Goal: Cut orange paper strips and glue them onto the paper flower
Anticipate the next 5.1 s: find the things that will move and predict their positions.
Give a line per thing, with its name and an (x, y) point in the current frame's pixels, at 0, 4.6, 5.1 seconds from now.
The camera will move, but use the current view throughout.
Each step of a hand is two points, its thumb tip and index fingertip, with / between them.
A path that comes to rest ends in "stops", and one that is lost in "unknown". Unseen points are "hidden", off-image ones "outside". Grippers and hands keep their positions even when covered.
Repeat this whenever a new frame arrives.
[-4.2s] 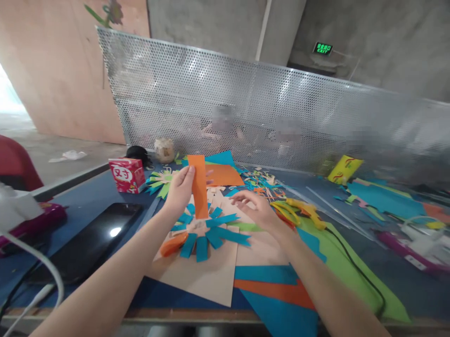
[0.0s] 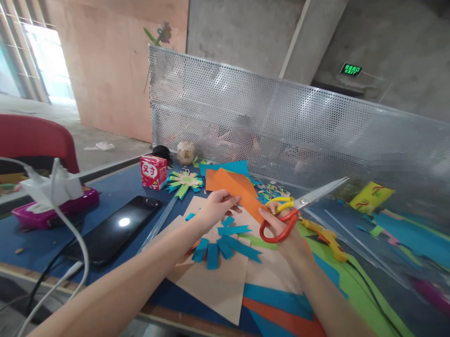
orange paper strip: (240, 195) (218, 170) (218, 171)
left hand: (244, 198)/(241, 204) (225, 178)/(225, 183) (226, 179)/(225, 182)

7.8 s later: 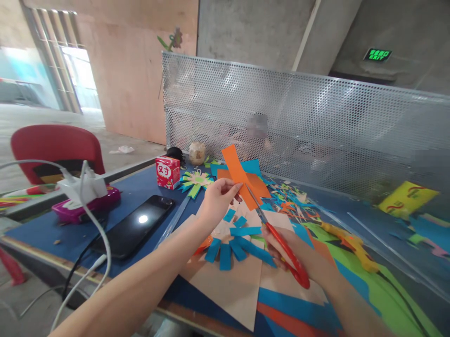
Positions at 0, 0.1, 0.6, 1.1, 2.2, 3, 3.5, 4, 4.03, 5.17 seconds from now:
orange paper strip: (240, 177) (243, 178) (244, 182) (246, 184) (245, 190) (248, 191) (249, 194) (250, 195) (250, 195) (254, 199)
left hand: (243, 183)/(239, 190) (244, 185)/(241, 191) (245, 186)/(241, 193) (249, 189)/(243, 196) (241, 183)/(239, 188) (243, 186)/(240, 191) (245, 187)/(241, 193) (247, 188)/(244, 195) (247, 188)/(244, 195) (251, 192)/(247, 198)

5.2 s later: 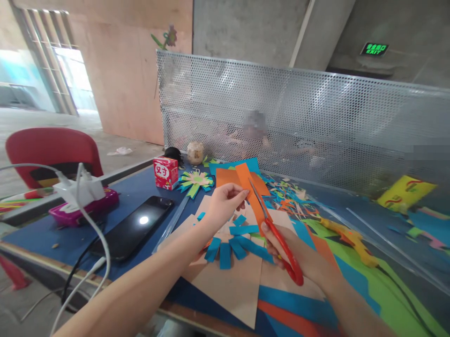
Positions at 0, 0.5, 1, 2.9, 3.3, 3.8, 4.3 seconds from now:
orange paper strip: (252, 198) (251, 201) (252, 202) (257, 213) (258, 213) (260, 215) (261, 217)

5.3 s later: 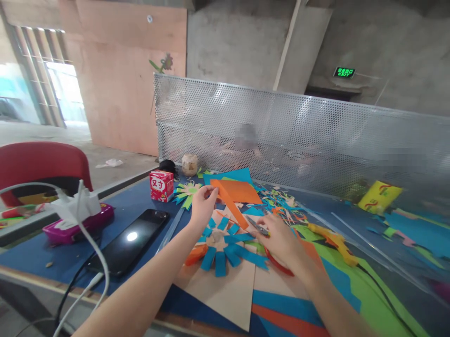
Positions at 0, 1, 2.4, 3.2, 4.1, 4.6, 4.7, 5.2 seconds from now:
orange paper strip: (231, 203) (229, 194) (233, 195) (240, 193) (245, 192) (245, 193) (245, 193) (239, 194)
red and yellow scissors: (271, 248) (270, 244) (272, 220) (273, 227) (279, 222) (280, 223) stops
left hand: (220, 188)/(218, 191) (222, 192)/(217, 192) (217, 194)/(216, 193) (229, 195)/(227, 194) stops
right hand: (254, 229)/(256, 227) (284, 185)/(283, 187) (270, 225)/(280, 231) (271, 212)/(266, 236) (277, 209)/(271, 231) (275, 208)/(272, 231) (275, 207)/(274, 231) (271, 215)/(277, 238)

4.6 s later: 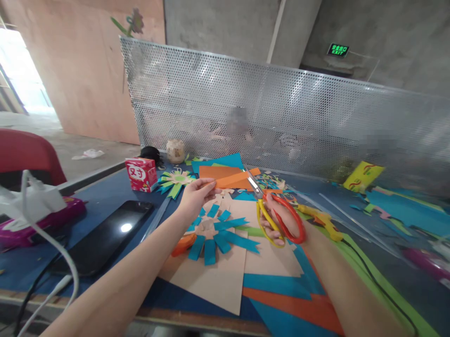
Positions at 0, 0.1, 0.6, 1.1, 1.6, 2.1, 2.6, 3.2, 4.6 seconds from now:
orange paper strip: (234, 179) (234, 179) (227, 180) (224, 182) (223, 181) (225, 184) (227, 186) (243, 195) (215, 222)
red and yellow scissors: (270, 208) (270, 208) (272, 210) (262, 225) stops
left hand: (217, 182)/(214, 181) (217, 182)/(214, 181) (214, 183)/(212, 182) (211, 182)/(210, 182) (210, 183)/(210, 183) (211, 185)/(213, 184) (214, 187)/(215, 186) (228, 210)/(230, 204) unknown
right hand: (265, 192)/(263, 215) (265, 192)/(264, 216) (261, 200)/(268, 222) (260, 216)/(266, 213) (248, 198)/(247, 202) (247, 198)/(246, 198) (267, 178)/(262, 178) (243, 189)/(237, 191) (234, 223)/(229, 220)

